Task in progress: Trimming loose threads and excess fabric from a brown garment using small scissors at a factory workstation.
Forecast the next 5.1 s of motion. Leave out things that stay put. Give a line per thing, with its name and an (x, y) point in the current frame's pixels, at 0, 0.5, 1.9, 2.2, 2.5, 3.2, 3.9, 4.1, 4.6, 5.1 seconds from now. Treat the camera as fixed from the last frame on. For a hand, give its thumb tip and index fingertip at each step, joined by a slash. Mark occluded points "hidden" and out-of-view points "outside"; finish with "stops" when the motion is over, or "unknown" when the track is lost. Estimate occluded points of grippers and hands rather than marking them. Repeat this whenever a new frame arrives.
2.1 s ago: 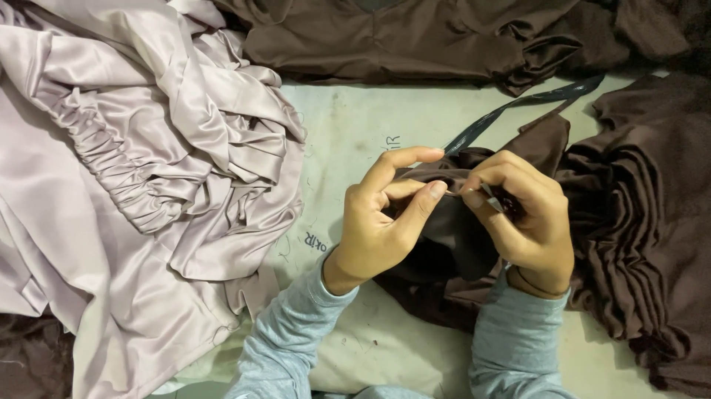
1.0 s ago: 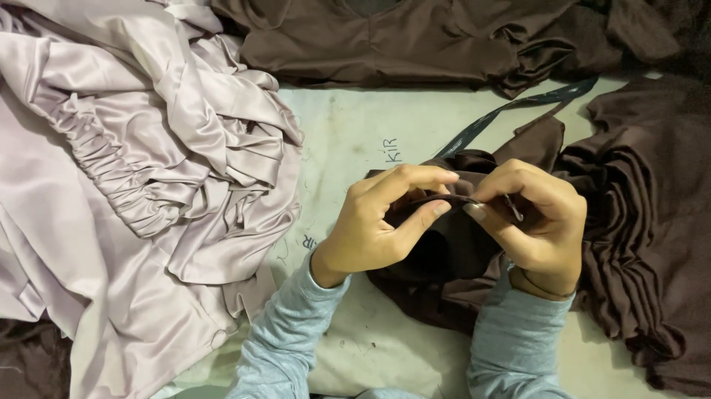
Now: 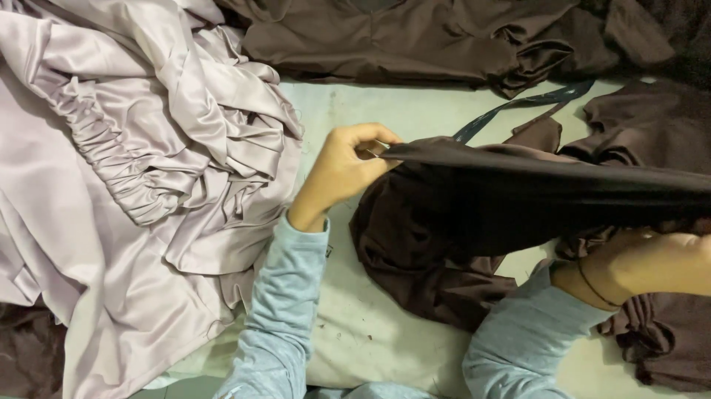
brown satin garment: (472, 216) (469, 222) (454, 220) (466, 206) (450, 205) (438, 209) (409, 218) (411, 223) (409, 229) (413, 229)
red thread snips: hidden hidden hidden (661, 217) (638, 197) (631, 194) (545, 183) (514, 179) (470, 188) (489, 187)
left hand: (398, 160)/(404, 152) (393, 196)/(373, 181) (388, 173)/(396, 154) (373, 152)/(388, 134) (378, 182)/(372, 164) (355, 137)/(349, 164) (375, 149)/(332, 166) (384, 156)/(340, 177) (402, 174)/(356, 189) (396, 175)/(353, 191)
right hand: outside/(709, 264) (710, 187)/(698, 232) (560, 156)/(567, 159) outside/(696, 220) (682, 161)/(671, 195) (679, 145)/(656, 181) (557, 126)/(553, 97) (488, 170)/(509, 122) (448, 184)/(465, 169) (460, 182)/(483, 160)

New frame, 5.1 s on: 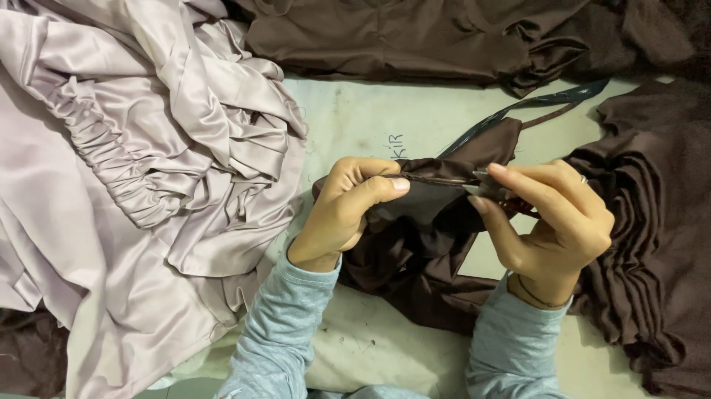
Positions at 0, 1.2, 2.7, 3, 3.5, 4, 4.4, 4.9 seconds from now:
brown satin garment: (422, 238) (425, 238) (424, 242) (424, 242) (430, 234) (445, 225) (440, 216) (411, 230)
red thread snips: (502, 196) (519, 197) (492, 199) (493, 199) (536, 199) (539, 193) (541, 189) (543, 184)
left hand: (405, 183)/(360, 197) (375, 181)/(392, 178) (366, 195)/(369, 198) (363, 193)/(384, 191) (421, 180)/(386, 187) (390, 188)/(385, 187) (357, 153)/(323, 176) (390, 144)/(359, 177)
right hand: (472, 190)/(497, 168) (496, 198)/(516, 172) (476, 197)/(496, 190) (481, 195)/(500, 186) (486, 165)/(493, 171) (684, 174)/(676, 162) (647, 152)/(656, 160) (491, 163)/(496, 136)

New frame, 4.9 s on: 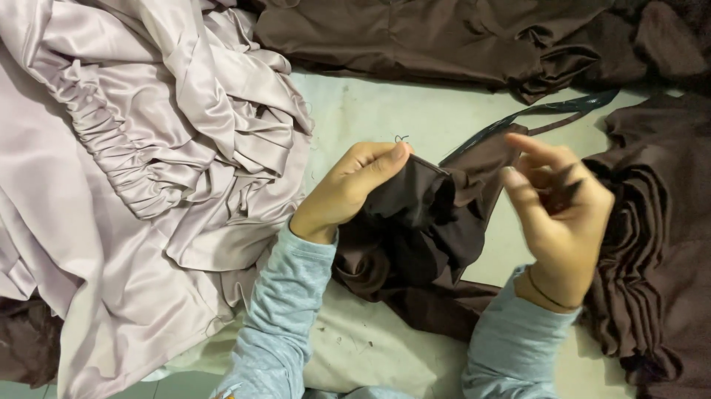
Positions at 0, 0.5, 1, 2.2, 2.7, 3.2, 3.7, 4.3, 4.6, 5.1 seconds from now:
brown satin garment: (422, 233) (443, 229) (452, 222) (471, 230) (482, 235) (479, 232) (451, 220) (454, 236) (374, 186) (366, 226)
red thread snips: (559, 193) (617, 208) (662, 220) (686, 196) outside (707, 195) (570, 153) (576, 224) (584, 227) (547, 203)
left hand: (406, 144)/(372, 176) (393, 183)/(412, 179) (423, 184)/(417, 196) (443, 239)/(483, 193) (437, 229)/(460, 209) (440, 214)/(466, 200) (409, 170)/(414, 164) (392, 222)/(395, 203) (295, 81)/(295, 41) (405, 305)/(415, 288)
right hand: (506, 169)/(513, 142) (695, 186)/(654, 189) (707, 175)/(679, 230) (676, 155)/(665, 201) (710, 159)/(689, 177) (703, 155)/(687, 155) (539, 135)/(540, 146) (580, 211)/(567, 199) (588, 216)/(590, 200) (539, 198)/(549, 189)

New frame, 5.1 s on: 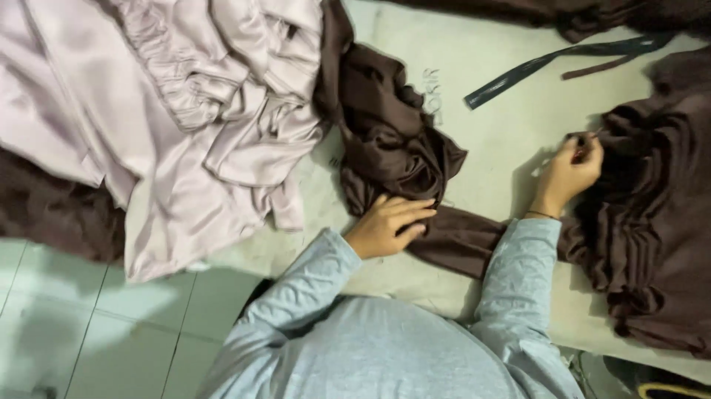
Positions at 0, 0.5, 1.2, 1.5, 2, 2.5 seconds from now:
brown satin garment: (394, 150) (410, 175) (429, 160) (418, 152) (398, 175) (386, 176)
red thread snips: (583, 144) (554, 154) stops
left hand: (423, 227)/(435, 213) (422, 137)/(423, 83) (313, 148)/(310, 111) (393, 179)/(400, 154) (344, 212)/(362, 202) (349, 221)/(356, 207)
right hand: (576, 141)/(588, 132) (433, 154)/(445, 146) (533, 181)/(535, 169) (494, 217)/(490, 210) (421, 264)/(419, 251) (435, 225)/(422, 202)

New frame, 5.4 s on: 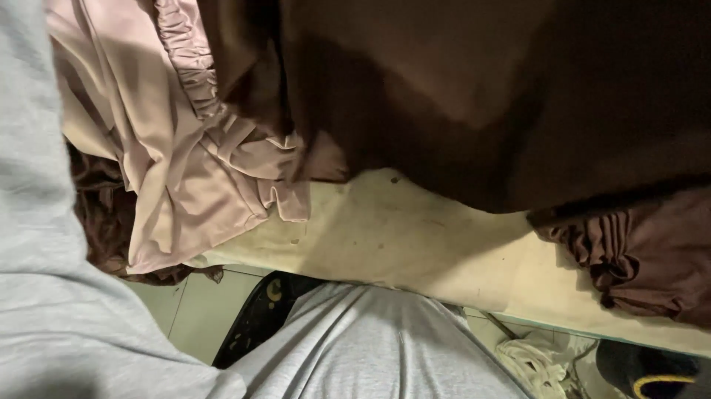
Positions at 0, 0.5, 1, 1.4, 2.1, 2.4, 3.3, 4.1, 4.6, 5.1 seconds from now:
brown satin garment: hidden hidden (433, 203) (429, 200) (417, 204) (417, 199) (422, 221) (440, 52) outside outside
red thread snips: (530, 159) (530, 159) (530, 159) (530, 159) (530, 159) (530, 159) (530, 159) (530, 159) (537, 151) (543, 143)
pale pink satin garment: (178, 127) (178, 127) (178, 127) (178, 127) (178, 127) (178, 127) (178, 127) (178, 127) (209, 91) (227, 95)

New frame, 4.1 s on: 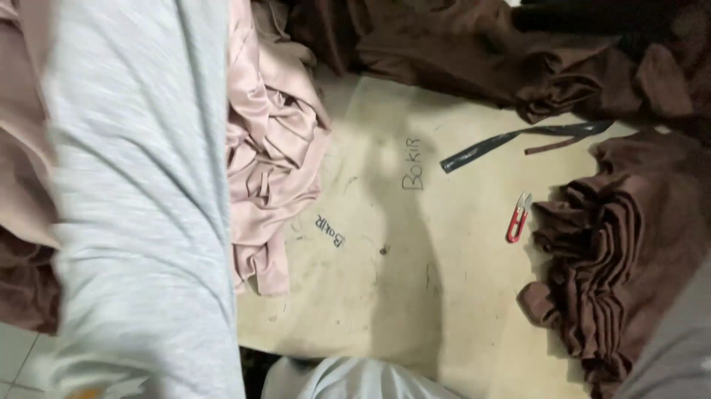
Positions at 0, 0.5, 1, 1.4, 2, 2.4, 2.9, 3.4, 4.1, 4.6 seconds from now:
brown satin garment: (430, 131) (445, 32) stops
red thread snips: (518, 219) (524, 210) (530, 201) (519, 196) (508, 176) (639, 245) (653, 256) (648, 247) (694, 271) (600, 222)
pale pink satin garment: (267, 155) (188, 144) (208, 145) (212, 135) (226, 121) stops
brown satin garment: (655, 244) (655, 244) (655, 244) (655, 244) (655, 244) (673, 203) (676, 226) (684, 223) (682, 212) (502, 181)

